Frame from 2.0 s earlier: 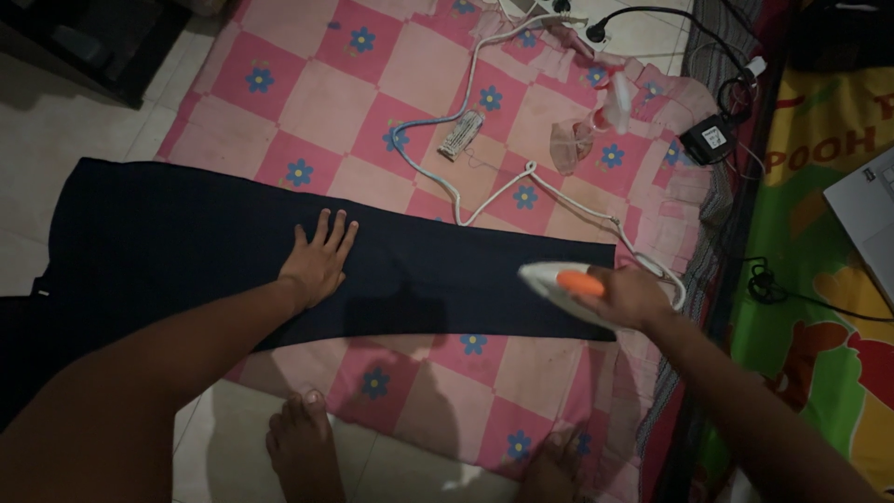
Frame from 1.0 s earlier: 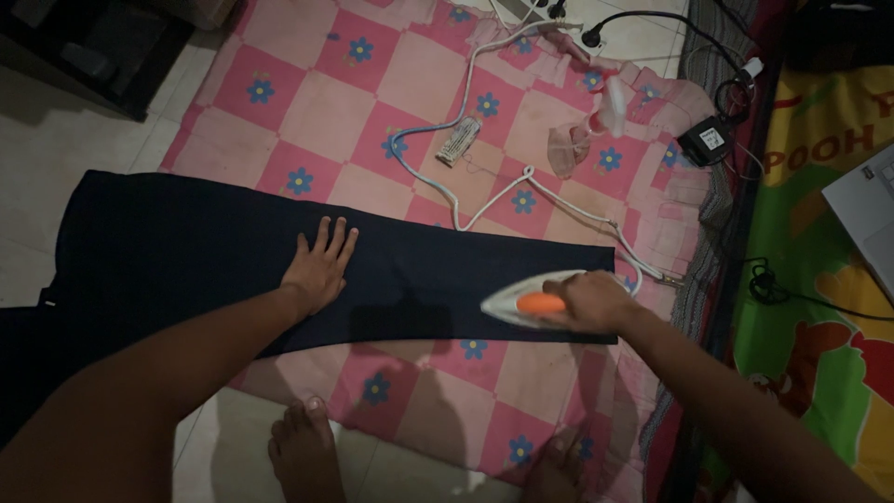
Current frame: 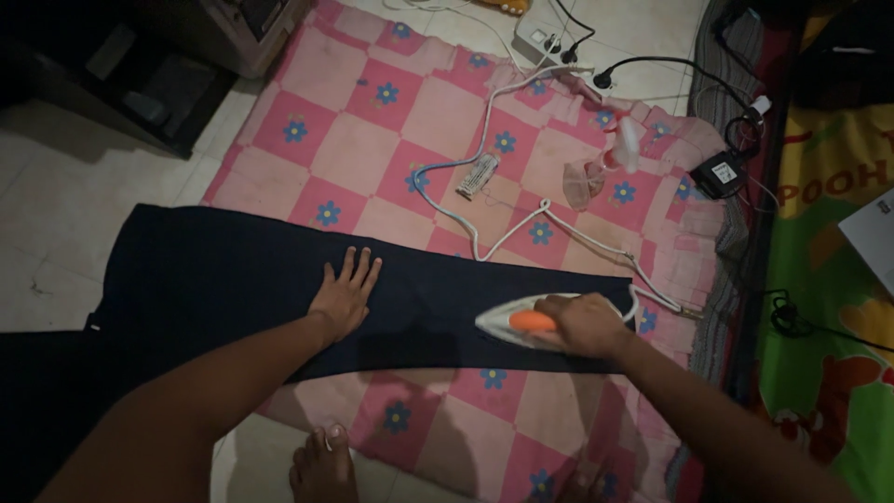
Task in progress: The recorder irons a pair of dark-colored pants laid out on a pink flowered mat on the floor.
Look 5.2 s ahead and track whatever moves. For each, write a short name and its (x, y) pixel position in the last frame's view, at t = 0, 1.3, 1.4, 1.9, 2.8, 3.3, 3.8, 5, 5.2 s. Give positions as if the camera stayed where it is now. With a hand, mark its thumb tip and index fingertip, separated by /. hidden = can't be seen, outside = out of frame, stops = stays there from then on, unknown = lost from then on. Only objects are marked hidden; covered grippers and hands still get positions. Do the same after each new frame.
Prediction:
white iron with orange handle: (538, 321) (532, 297) (531, 298) (525, 312) (513, 307) (510, 323) (508, 326) (516, 301) (513, 301)
right hand: (532, 341)/(535, 315) (520, 311)/(524, 283) (521, 310)/(524, 283) (519, 325)/(516, 297) (507, 319)/(511, 293) (503, 334)/(509, 308) (502, 341)/(505, 312) (503, 311)/(515, 288) (501, 323)/(506, 296)

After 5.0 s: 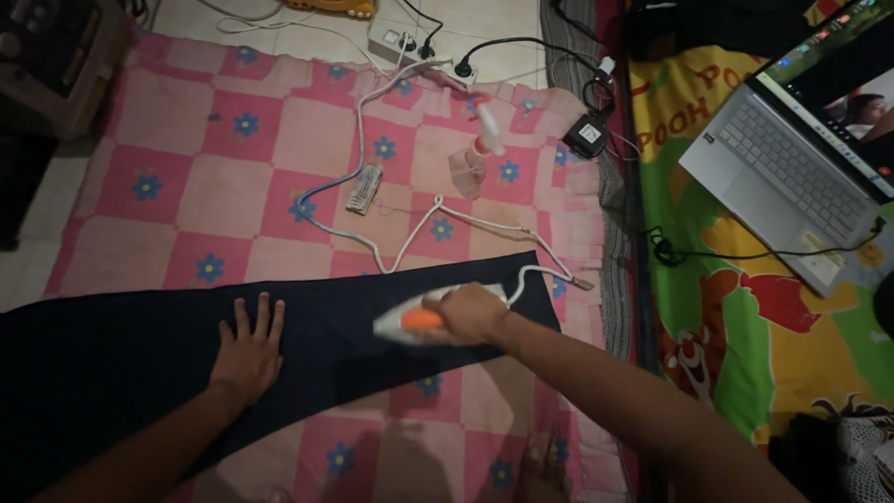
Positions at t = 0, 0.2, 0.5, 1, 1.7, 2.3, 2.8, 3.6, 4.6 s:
white iron with orange handle: (433, 317) (430, 318) (435, 333) (430, 316) (418, 317) (423, 331) (420, 317) (414, 317) (415, 311)
right hand: (422, 332)/(429, 304) (422, 344)/(423, 314) (429, 354)/(426, 326) (423, 337)/(425, 305) (408, 339)/(413, 310) (415, 354)/(413, 324) (411, 339)/(416, 310) (403, 336)/(411, 308) (405, 330)/(413, 303)

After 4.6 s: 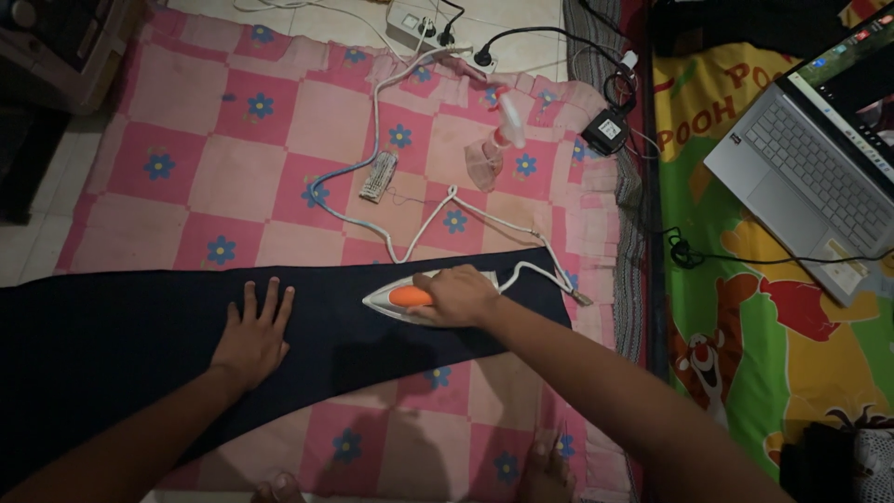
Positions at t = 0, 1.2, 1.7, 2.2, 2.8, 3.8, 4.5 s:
white iron with orange handle: (422, 298) (471, 310) (414, 328) (456, 310) (443, 321) (472, 303) (433, 310)
right hand: (411, 317)/(420, 290) (465, 337)/(471, 306) (404, 353)/(410, 323) (447, 329)/(458, 302) (436, 344)/(441, 312) (466, 320)/(471, 295) (424, 332)/(430, 304)

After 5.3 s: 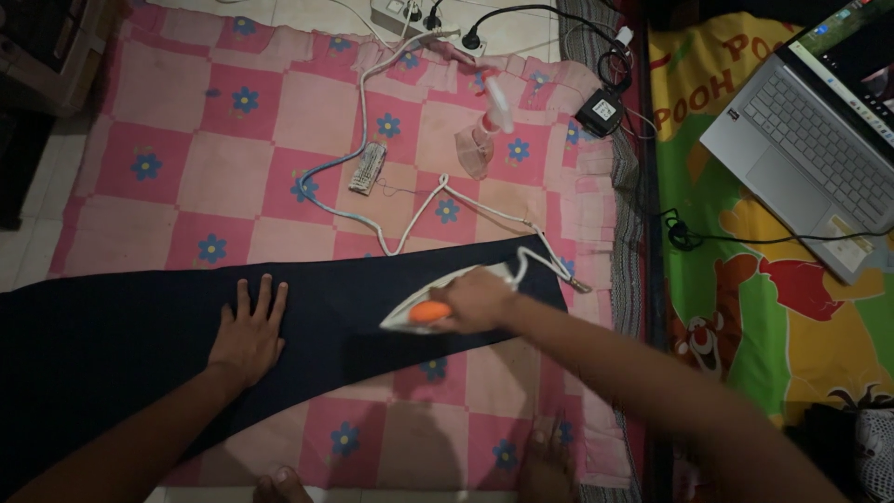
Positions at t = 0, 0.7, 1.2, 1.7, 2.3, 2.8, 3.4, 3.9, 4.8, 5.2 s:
white iron with orange handle: (440, 306) (487, 288) (414, 313) (462, 291) (490, 288) (435, 310) (472, 290) (441, 301) (425, 301) (415, 312)
right hand: (433, 329)/(437, 301) (478, 307)/(486, 281) (403, 338)/(405, 306) (450, 312)/(459, 287) (482, 306)/(492, 283) (427, 332)/(430, 302) (463, 311)/(470, 284) (433, 322)/(437, 294) (419, 328)/(420, 300) (404, 334)/(406, 307)

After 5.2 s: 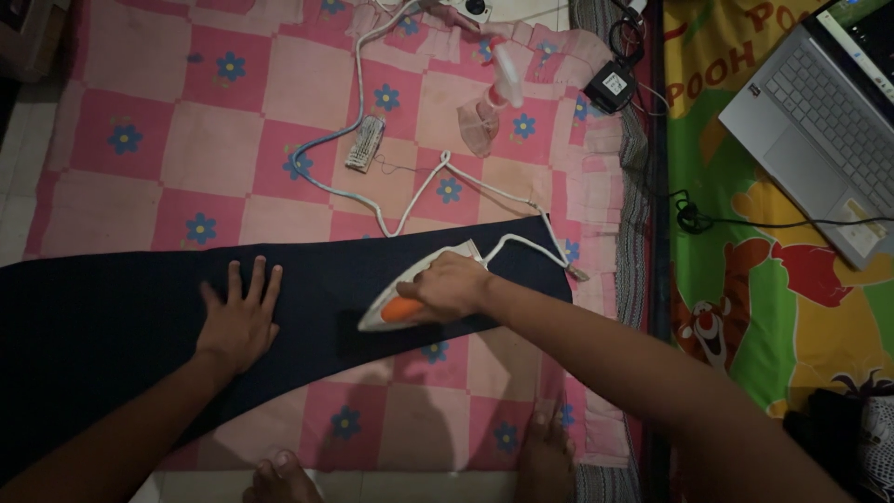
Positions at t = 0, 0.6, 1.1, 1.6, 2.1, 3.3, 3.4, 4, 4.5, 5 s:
white iron with orange handle: (416, 298) (397, 293) (405, 294) (380, 289) (385, 295) (399, 302) (392, 290) (383, 297) (373, 301) (365, 307)
left hand: (275, 327)/(278, 269) (277, 337)/(271, 276) (262, 370)/(260, 298) (249, 384)/(239, 298) (247, 370)/(245, 285) (268, 361)/(239, 277) (267, 361)/(238, 277) (266, 364)/(237, 278) stops
right hand: (405, 320)/(407, 293) (399, 314)/(391, 282) (406, 310)/(403, 282) (383, 309)/(380, 277) (384, 313)/(381, 284) (384, 321)/(386, 291) (378, 309)/(386, 281) (368, 318)/(372, 288) (356, 319)/(363, 284) (355, 329)/(358, 293)

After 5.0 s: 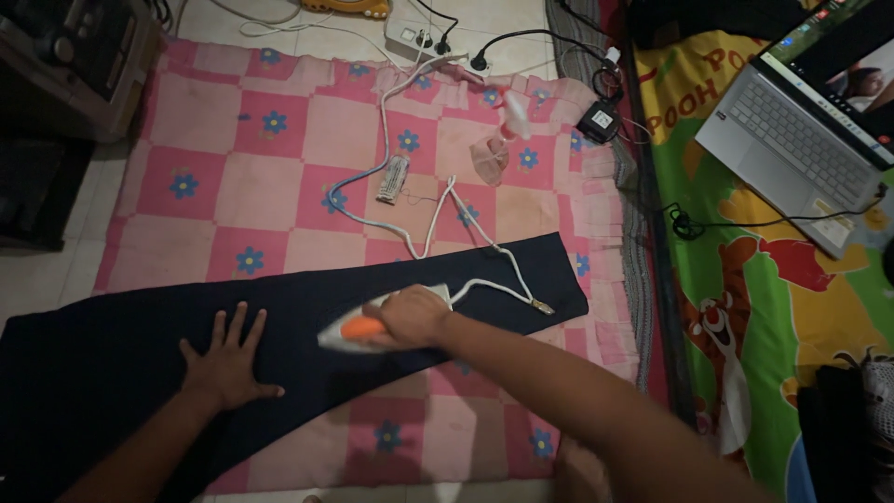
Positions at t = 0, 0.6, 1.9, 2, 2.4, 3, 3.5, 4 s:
white iron with orange handle: (376, 324) (372, 352) (363, 319) (363, 333) (370, 360) (434, 337) (525, 288) (513, 288)
left hand: (280, 396)/(261, 311) (261, 421)/(261, 324) (261, 392)/(244, 328) (257, 397)/(240, 328) (254, 405)/(241, 328) stops
right hand: (368, 344)/(369, 313) (368, 366)/(359, 340) (347, 329)/(361, 303) (352, 347)/(359, 318) (368, 381)/(366, 349) (433, 353)/(435, 324) (517, 287)/(532, 272) (507, 292)/(517, 274)

